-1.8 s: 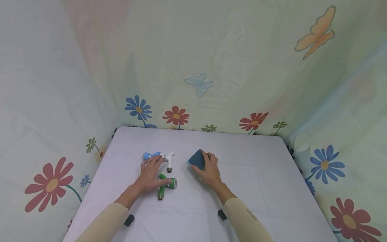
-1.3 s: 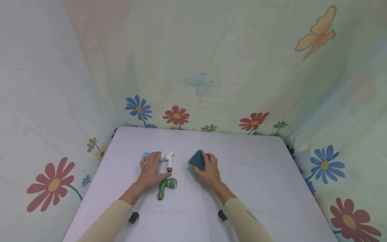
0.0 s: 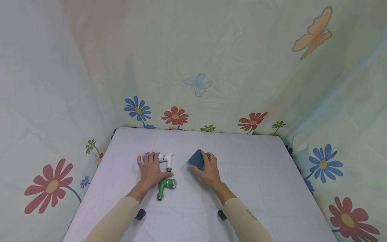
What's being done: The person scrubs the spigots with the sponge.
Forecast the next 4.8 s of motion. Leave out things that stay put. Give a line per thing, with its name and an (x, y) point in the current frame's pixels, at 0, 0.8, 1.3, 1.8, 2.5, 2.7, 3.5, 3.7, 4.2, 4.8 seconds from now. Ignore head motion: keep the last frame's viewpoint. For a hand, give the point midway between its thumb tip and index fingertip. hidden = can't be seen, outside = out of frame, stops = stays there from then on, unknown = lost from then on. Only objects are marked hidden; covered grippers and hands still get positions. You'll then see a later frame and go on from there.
blue sponge: (196, 160) (197, 161) (197, 161) (197, 161) (194, 161) (193, 160) (188, 160) (187, 160) stops
white spigot: (168, 159) (168, 159) (169, 159) (173, 159) (176, 160) stops
left hand: (173, 163) (175, 162) (176, 161) (179, 161) (182, 162) (183, 163) (186, 163) (186, 163) (187, 164) (189, 165)
right hand: (205, 158) (205, 159) (205, 160) (205, 159) (202, 160) (200, 159) (195, 160) stops

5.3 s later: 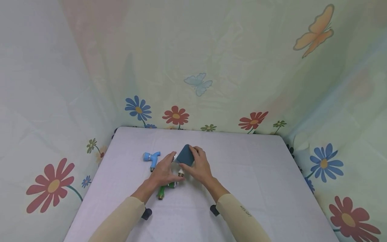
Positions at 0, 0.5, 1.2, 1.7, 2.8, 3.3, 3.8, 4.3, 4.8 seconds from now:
white spigot: (180, 169) (181, 168) (182, 167) (182, 167) (174, 157) (174, 157) (175, 157) stops

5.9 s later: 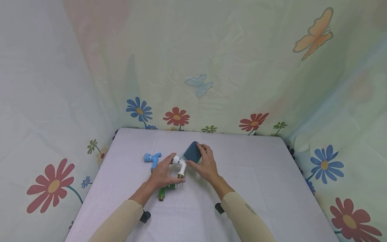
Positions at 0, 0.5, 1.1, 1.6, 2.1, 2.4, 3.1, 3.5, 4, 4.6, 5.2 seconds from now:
blue sponge: (193, 153) (195, 153) (199, 155) (192, 160) (190, 161) (189, 160) (189, 161) (188, 162) (188, 162) (188, 160) (192, 156)
white spigot: (181, 164) (182, 164) (179, 161) (176, 157) (178, 159) (177, 160) (178, 162) (176, 163) (177, 163) (176, 163) (175, 160)
left hand: (190, 167) (190, 167) (187, 165) (184, 160) (187, 161) (186, 164) (188, 166) (188, 166) (189, 164) (188, 164) (184, 162)
right hand: (200, 152) (202, 152) (207, 154) (198, 159) (196, 161) (196, 160) (195, 161) (195, 162) (194, 162) (195, 160) (199, 155)

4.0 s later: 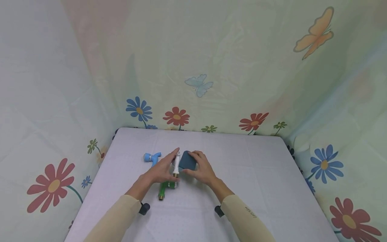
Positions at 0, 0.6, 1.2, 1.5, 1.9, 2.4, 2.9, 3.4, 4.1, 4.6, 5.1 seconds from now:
blue sponge: (187, 161) (188, 160) (192, 156) (195, 157) (195, 157) (196, 155) (196, 153) (183, 160) (183, 157) (183, 156) (185, 154)
right hand: (194, 162) (195, 159) (199, 155) (204, 156) (203, 155) (205, 153) (204, 152) (190, 161) (189, 158) (190, 156) (193, 154)

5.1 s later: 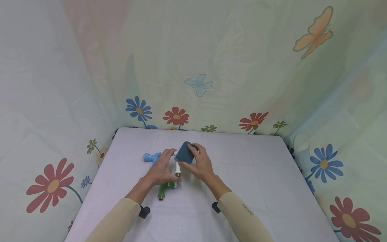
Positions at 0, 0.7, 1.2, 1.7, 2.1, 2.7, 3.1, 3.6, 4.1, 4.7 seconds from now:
white spigot: (177, 165) (180, 165) (178, 163) (173, 159) (173, 158) (173, 160) (177, 168) (178, 167) (178, 165) (179, 164)

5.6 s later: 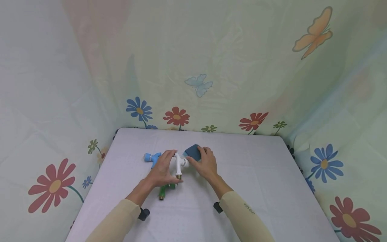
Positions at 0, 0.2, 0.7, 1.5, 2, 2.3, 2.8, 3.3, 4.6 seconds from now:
white spigot: (180, 163) (180, 163) (183, 171) (186, 181) (182, 182) (180, 181) stops
left hand: (189, 166) (189, 165) (191, 173) (194, 182) (190, 185) (188, 185) (185, 185) (184, 173) (161, 161)

